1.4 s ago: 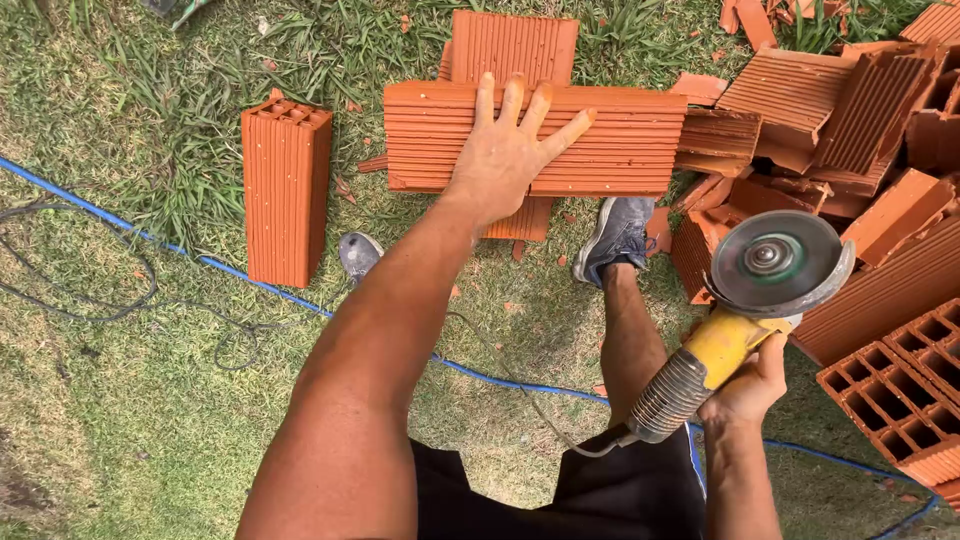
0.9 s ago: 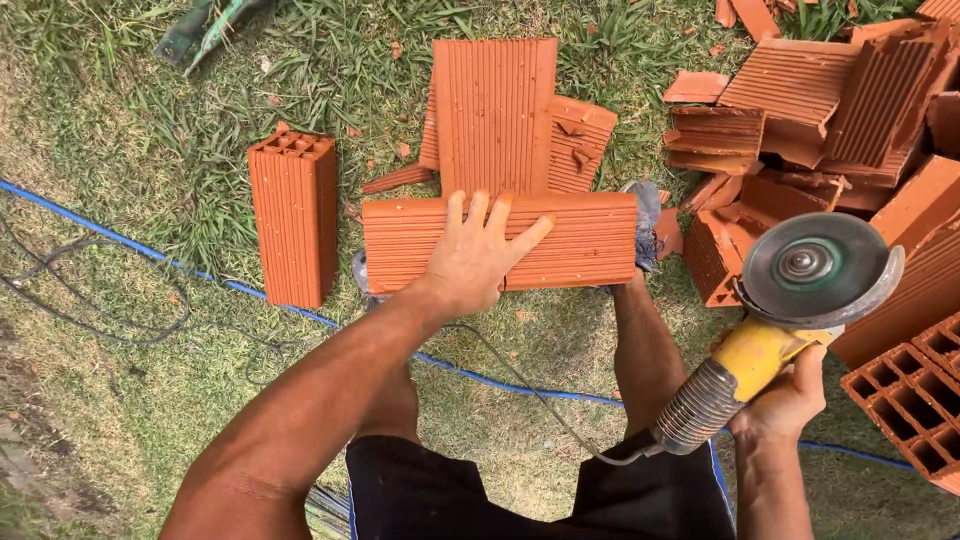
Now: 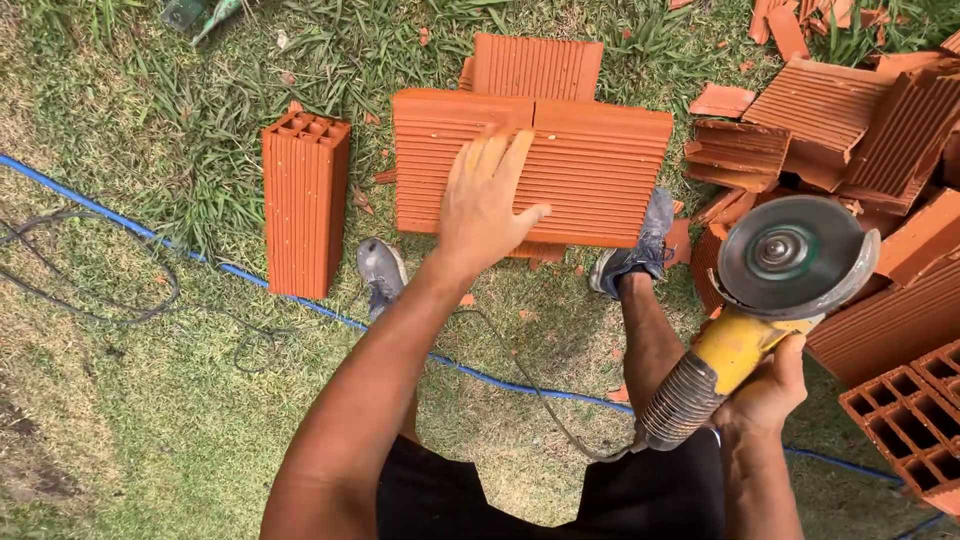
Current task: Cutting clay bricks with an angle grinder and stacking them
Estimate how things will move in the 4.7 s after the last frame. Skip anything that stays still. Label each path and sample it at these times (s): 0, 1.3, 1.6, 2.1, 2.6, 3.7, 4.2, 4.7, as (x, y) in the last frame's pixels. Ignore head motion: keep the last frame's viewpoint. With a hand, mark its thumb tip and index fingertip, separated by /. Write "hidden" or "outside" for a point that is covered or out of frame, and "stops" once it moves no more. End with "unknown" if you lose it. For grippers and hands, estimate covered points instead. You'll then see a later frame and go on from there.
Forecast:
large ribbed clay brick: (530, 168) (529, 171) (556, 181) (536, 149) (529, 98) (550, 190) stops
yellow angle grinder: (746, 322) (675, 346) (708, 349) (730, 348) (756, 349) (776, 375) (685, 325) (617, 321)
left hand: (550, 209)/(527, 133) (446, 227)/(395, 171) (492, 257)/(447, 236) (419, 165)/(412, 194) (533, 106)/(455, 49) (581, 281)/(612, 177) (624, 437)/(599, 346) (595, 432)/(553, 353)
right hand: (801, 338)/(746, 305) (717, 351)/(662, 336) (752, 357)/(704, 329) (777, 364)/(721, 328) (810, 366)/(761, 329) (830, 394)/(764, 353) (707, 360)/(666, 308) (645, 350)/(619, 317)

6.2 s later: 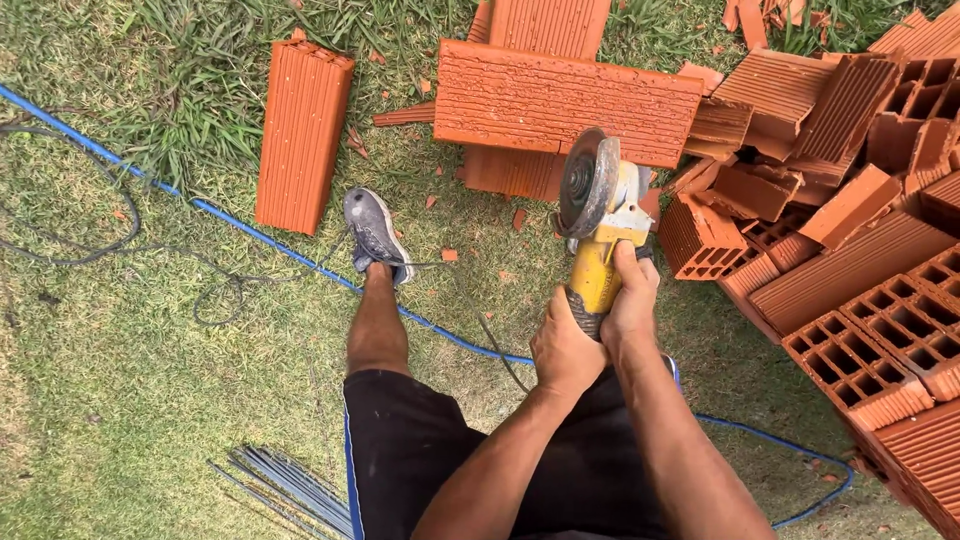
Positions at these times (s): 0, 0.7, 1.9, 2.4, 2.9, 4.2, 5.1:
yellow angle grinder: (606, 234) (597, 213) (606, 183) (607, 174) (606, 164) (604, 186) (592, 221)
left hand: (606, 324)/(562, 288) (594, 308)/(561, 273) (610, 276)/(568, 246) (609, 266)/(570, 237) (600, 264)/(573, 233) (609, 280)/(576, 260) (600, 308)/(561, 289)
right hand: (626, 245)/(622, 268) (613, 213)/(609, 234) (624, 185)/(620, 208) (621, 169)/(621, 197) (618, 153)/(619, 184) (611, 175)/(615, 197) (603, 222)/(605, 244)

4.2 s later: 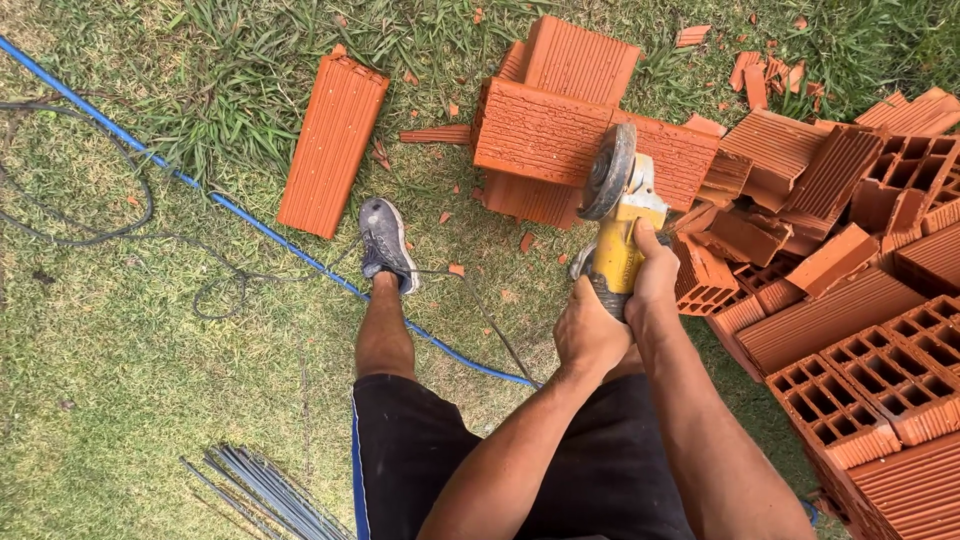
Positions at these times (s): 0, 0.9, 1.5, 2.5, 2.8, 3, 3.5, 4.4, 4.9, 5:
large ribbed clay brick: (594, 144) (594, 144) (594, 144) (597, 147) (590, 154) (598, 159) (562, 162) (536, 170) (546, 164) (554, 160)
yellow angle grinder: (622, 222) (606, 252) (680, 272) (790, 279) (792, 279) (801, 278) (789, 276) (791, 305) (829, 335) (837, 334)
left hand: (622, 309)/(591, 288) (610, 333)/(573, 313) (635, 380)/(618, 297) (524, 68)/(515, 102) (505, 96)/(497, 111) (515, 121)/(507, 125) (489, 131)/(491, 122) (560, 295)/(578, 282) (609, 252)/(600, 245) (605, 240)/(615, 227)
right hand: (631, 213)/(630, 233) (615, 254)/(614, 274) (710, 269)/(665, 256) (833, 289)/(792, 260) (838, 289)/(777, 267) (846, 285)/(785, 260) (837, 276)/(769, 263) (835, 309)/(769, 278) (872, 347)/(805, 315) (883, 349)/(815, 318)

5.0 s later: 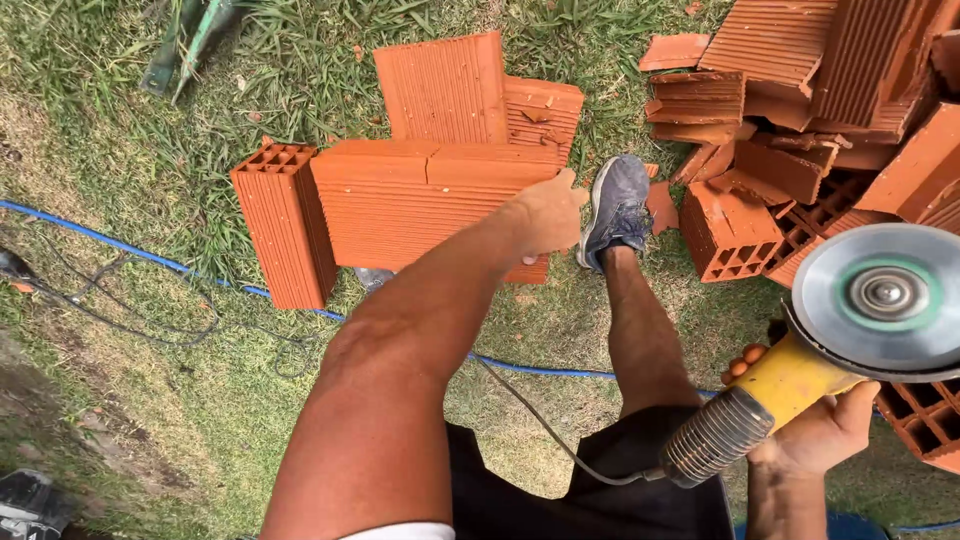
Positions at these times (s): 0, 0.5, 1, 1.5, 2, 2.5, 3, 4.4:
yellow angle grinder: (809, 360) (723, 337) (533, 322) (511, 341) (517, 335) (535, 321) (527, 312) (506, 295)
left hand: (528, 267)/(540, 245) (593, 411)/(588, 335) (548, 438)/(508, 373) (545, 442)/(515, 384) (546, 441)/(515, 385) (543, 437)/(511, 383) (539, 430)/(508, 374) (533, 405)/(504, 354)
right hand: (871, 385)/(784, 334) (778, 351)/(706, 314) (562, 323)/(570, 342) (503, 338)/(517, 352) (516, 328)/(527, 336) (567, 322)/(570, 328) (553, 312)/(562, 323) (510, 296)/(521, 305)

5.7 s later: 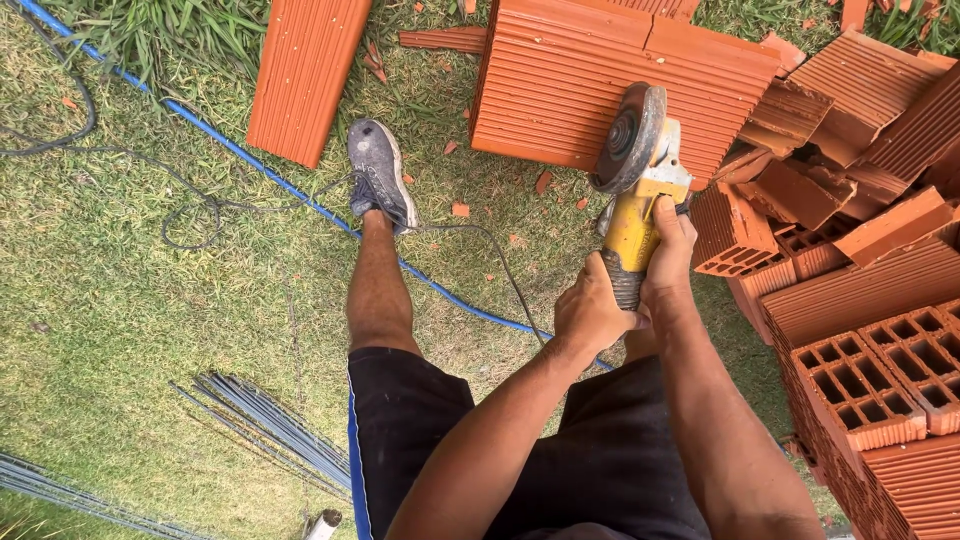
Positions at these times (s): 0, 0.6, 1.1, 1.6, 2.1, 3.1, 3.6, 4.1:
yellow angle grinder: (641, 198) (646, 184) (649, 177) (659, 159) (660, 152) (637, 204) (624, 235) (624, 234)
left hand: (641, 316)/(602, 262) (650, 309)/(608, 255) (652, 304)/(613, 252) (663, 294)/(620, 241) (663, 289)/(620, 237) (640, 331)/(604, 280) (629, 355)/(590, 307) (627, 354)/(590, 306)
right hand: (657, 189)/(647, 216) (666, 180)/(658, 212) (669, 168)/(655, 193) (674, 146)/(659, 173) (677, 140)/(660, 165) (648, 188)/(642, 219) (644, 234)/(639, 263) (640, 228)/(636, 261)

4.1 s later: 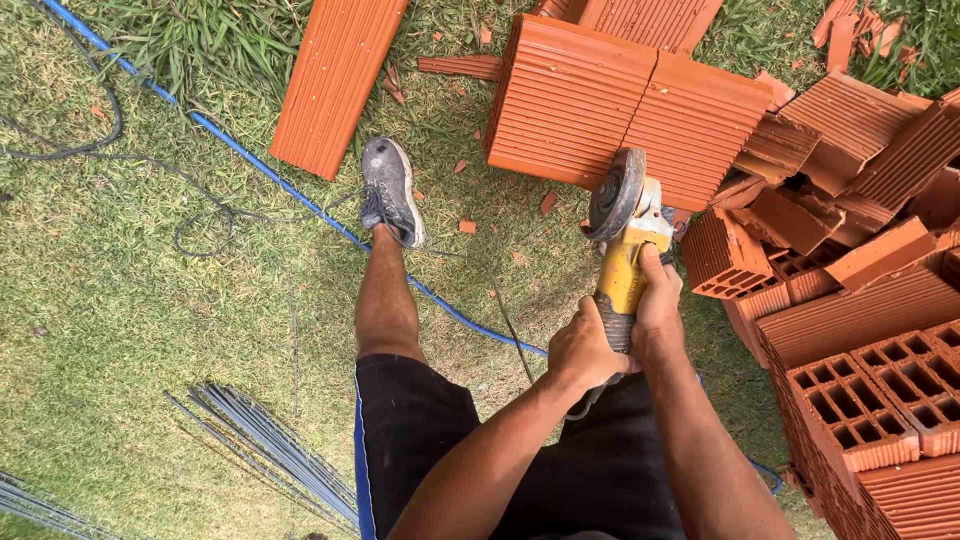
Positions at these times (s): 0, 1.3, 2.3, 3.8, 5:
yellow angle grinder: (630, 247) (687, 152) (657, 202) (628, 276) (626, 250)
left hand: (632, 362)/(596, 316) (667, 294)/(641, 236) (656, 312)/(605, 250) (632, 358)/(586, 321) (630, 332)/(586, 299)
right hand: (644, 243)/(640, 274) (698, 153)/(690, 186) (698, 207)/(651, 201) (641, 267)/(636, 298) (638, 247)/(634, 271)

